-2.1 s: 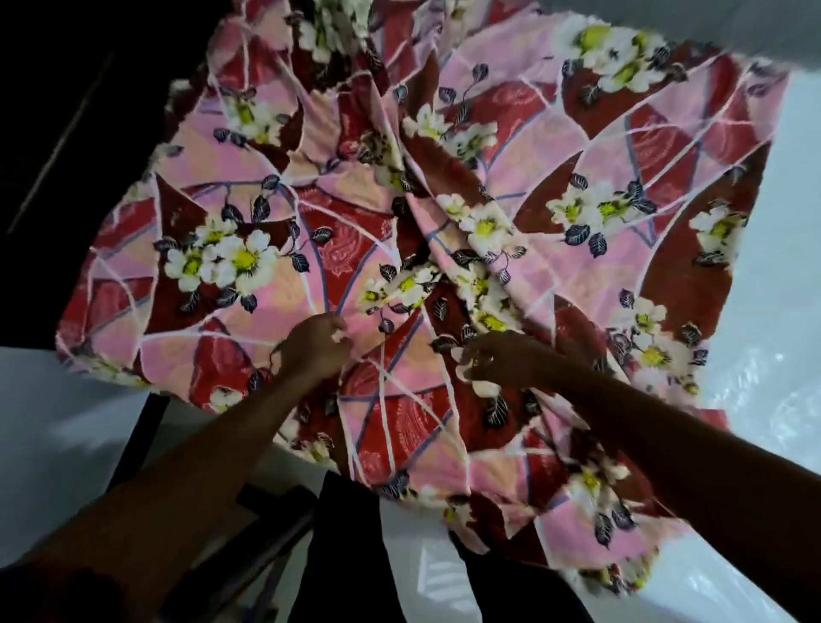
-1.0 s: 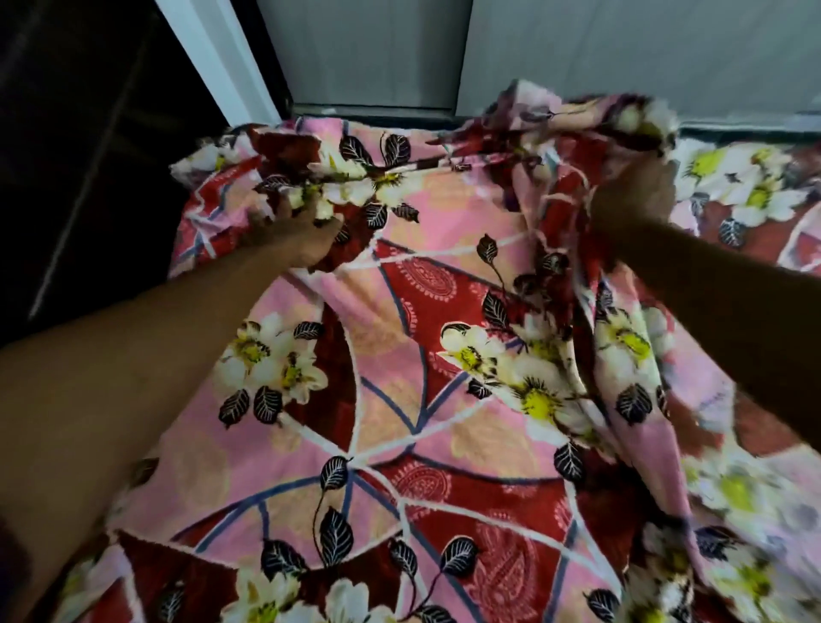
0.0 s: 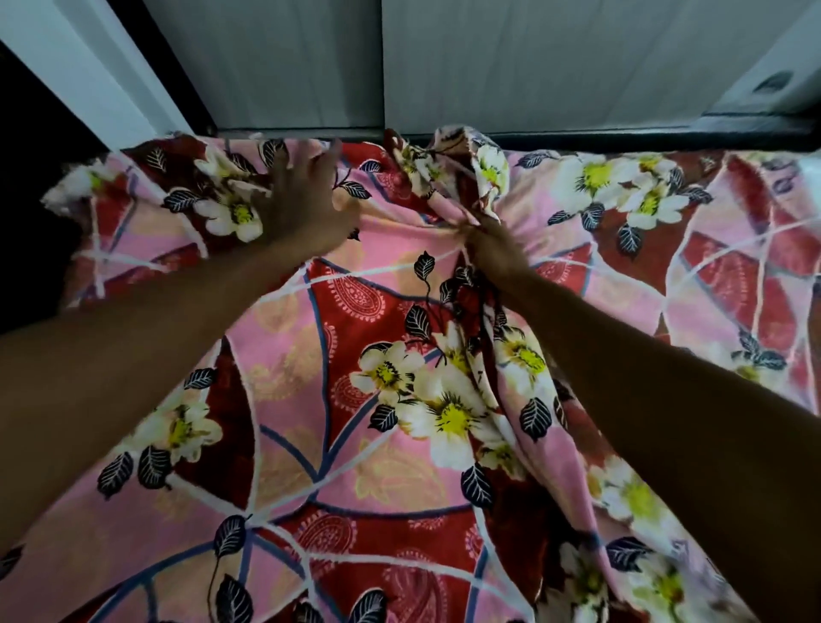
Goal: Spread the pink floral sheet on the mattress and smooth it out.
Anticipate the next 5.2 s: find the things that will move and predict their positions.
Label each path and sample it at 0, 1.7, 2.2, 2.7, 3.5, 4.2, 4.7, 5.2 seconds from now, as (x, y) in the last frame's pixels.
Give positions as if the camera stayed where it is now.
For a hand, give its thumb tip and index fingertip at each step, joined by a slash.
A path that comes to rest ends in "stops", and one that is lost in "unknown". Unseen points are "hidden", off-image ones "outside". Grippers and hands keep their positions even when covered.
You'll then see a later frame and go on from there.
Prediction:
pink floral sheet: (423, 372) (646, 391) (679, 397) (712, 404) outside outside outside outside
left hand: (357, 197)/(318, 151) (692, 253)/(672, 212) unknown
right hand: (467, 232)/(457, 222) (773, 267)/(795, 219) unknown

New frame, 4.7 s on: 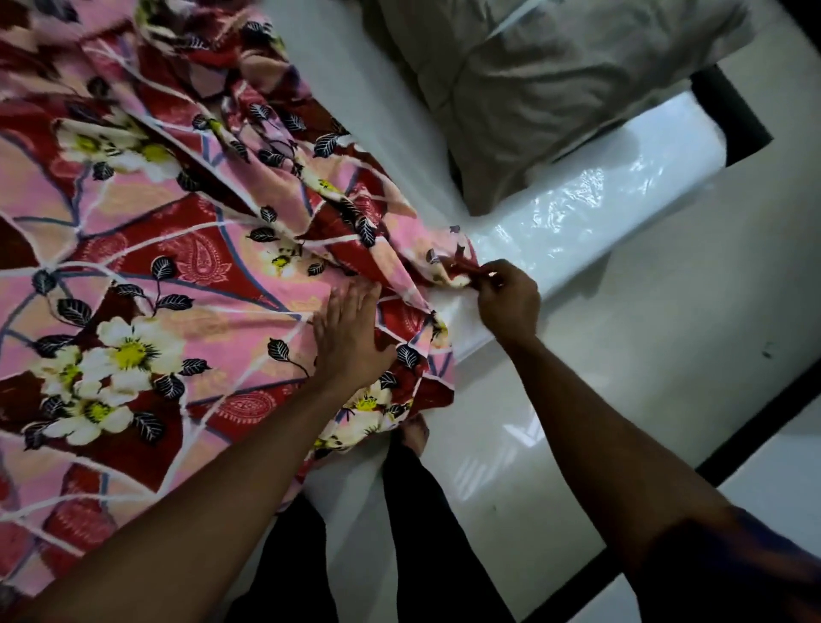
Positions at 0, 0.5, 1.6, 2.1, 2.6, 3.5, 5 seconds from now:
pink floral sheet: (205, 270) (250, 261) (319, 238) (298, 227) (285, 208) (311, 178) (311, 178)
stack of two khaki pillows: (545, 71) (545, 71) (545, 71) (545, 71) (545, 71) (486, 9) outside
left hand: (394, 348)/(372, 284) (392, 277)/(389, 274) (436, 250)/(441, 214) (430, 183)/(415, 147) (428, 195)/(430, 179) outside unknown
right hand: (480, 279)/(478, 271) (617, 237)/(617, 227) (689, 320)/(687, 324) (541, 241)/(567, 204) (603, 273)/(613, 250) outside outside

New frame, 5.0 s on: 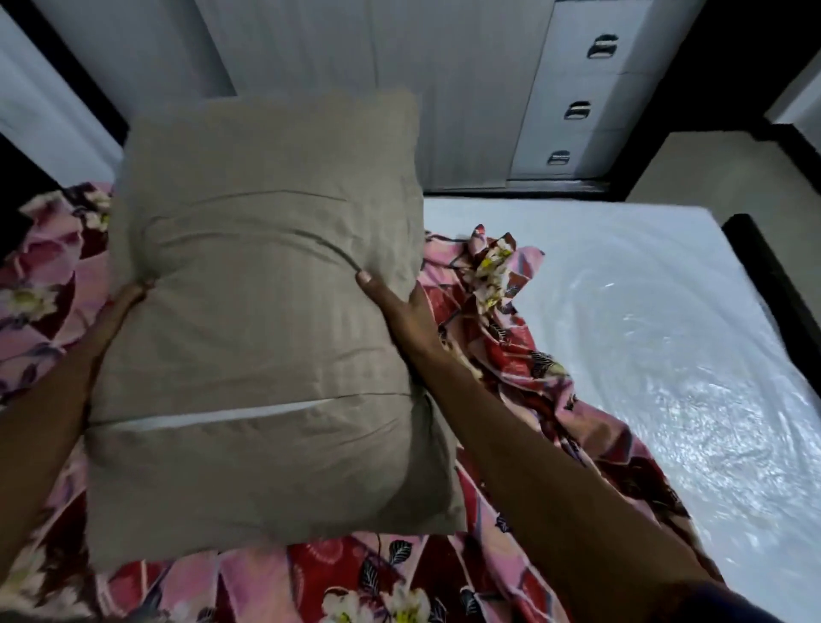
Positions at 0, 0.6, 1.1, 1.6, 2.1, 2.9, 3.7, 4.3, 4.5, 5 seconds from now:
pink floral sheet: (475, 424) (475, 424) (475, 443) (541, 446) (557, 423) (624, 445) (657, 493) (649, 462) (672, 464) (673, 450)
stack of two khaki pillows: (269, 328) (310, 381) (242, 372) stops
right hand: (358, 285)/(373, 275) (334, 368)/(355, 368) (503, 382)/(518, 350) (693, 387)/(679, 374) outside outside outside outside outside (730, 349)/(710, 343)

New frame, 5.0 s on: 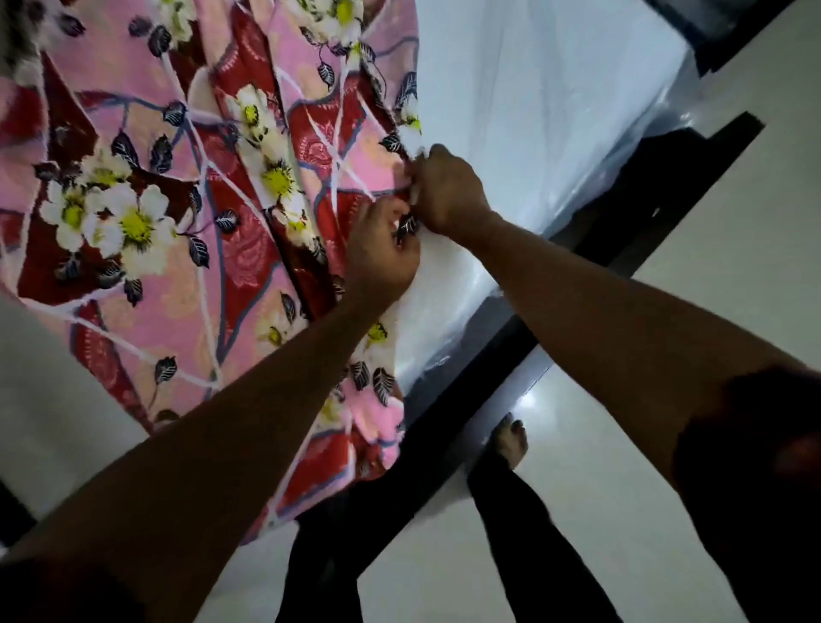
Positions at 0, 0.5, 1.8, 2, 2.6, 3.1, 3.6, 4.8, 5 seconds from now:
pink floral sheet: (218, 218) (311, 150) (368, 71) (412, 53) (482, 26) (481, 15) (439, 61) (467, 79) (464, 87)
left hand: (407, 240)/(405, 221) (515, 211)/(514, 205) (571, 55)/(554, 67) (658, 6)/outside outside (659, 6)/(619, 27) (712, 13)/(694, 39) (681, 33)/(631, 8) (672, 34)/(628, 12)
right hand: (411, 194)/(416, 182) (574, 233)/(579, 220) (596, 41)/(585, 45) outside/(620, 6) outside/(742, 9) outside outside (662, 95)/(644, 112) (687, 109)/(694, 125)

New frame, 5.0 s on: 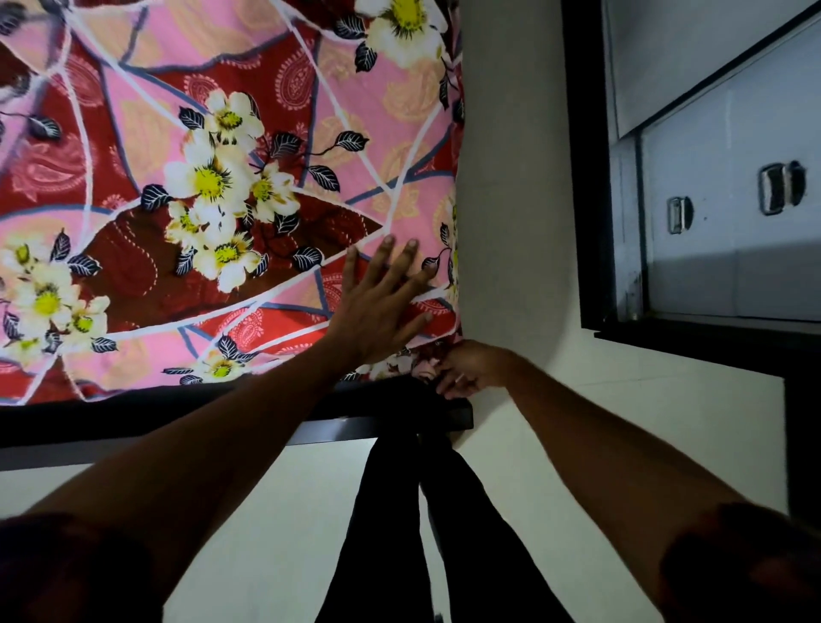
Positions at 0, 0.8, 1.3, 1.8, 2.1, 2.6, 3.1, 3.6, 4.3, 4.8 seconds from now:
pink floral sheet: (231, 199) (182, 155) (206, 68) (223, 0) outside outside outside outside outside outside
left hand: (428, 312)/(428, 262) (394, 264)/(374, 221) (384, 84)/(345, 54) (370, 37)/(344, 56) outside outside outside outside outside outside
right hand: (433, 365)/(434, 379) (359, 150)/(354, 113) (415, 72)/(422, 36) outside outside outside outside outside outside outside

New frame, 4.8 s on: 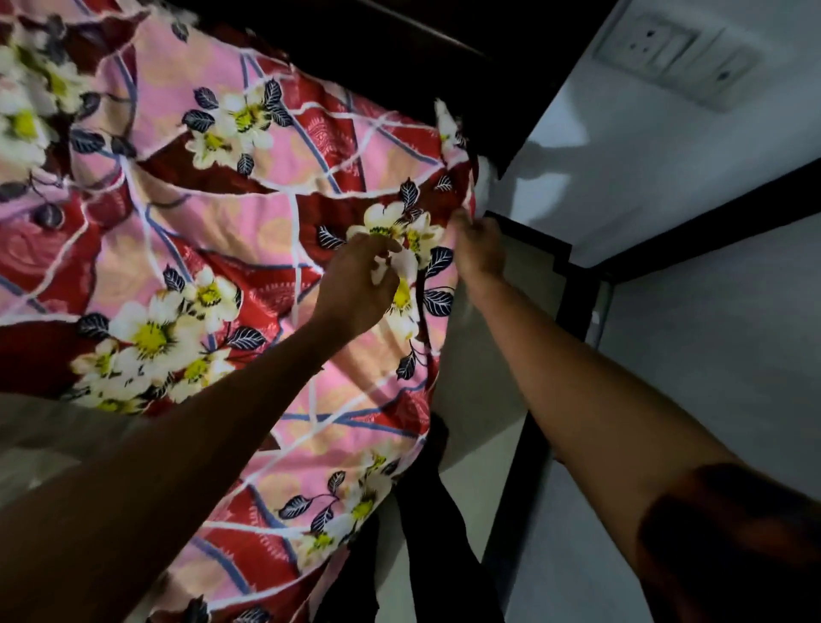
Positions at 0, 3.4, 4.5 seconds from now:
pink floral sheet: (224, 283) (310, 231) (332, 252)
left hand: (387, 271)/(395, 252) (482, 170)/(459, 135) (508, 268)/(471, 232)
right hand: (459, 212)/(453, 233) (504, 236)/(495, 226) (487, 220)/(479, 218)

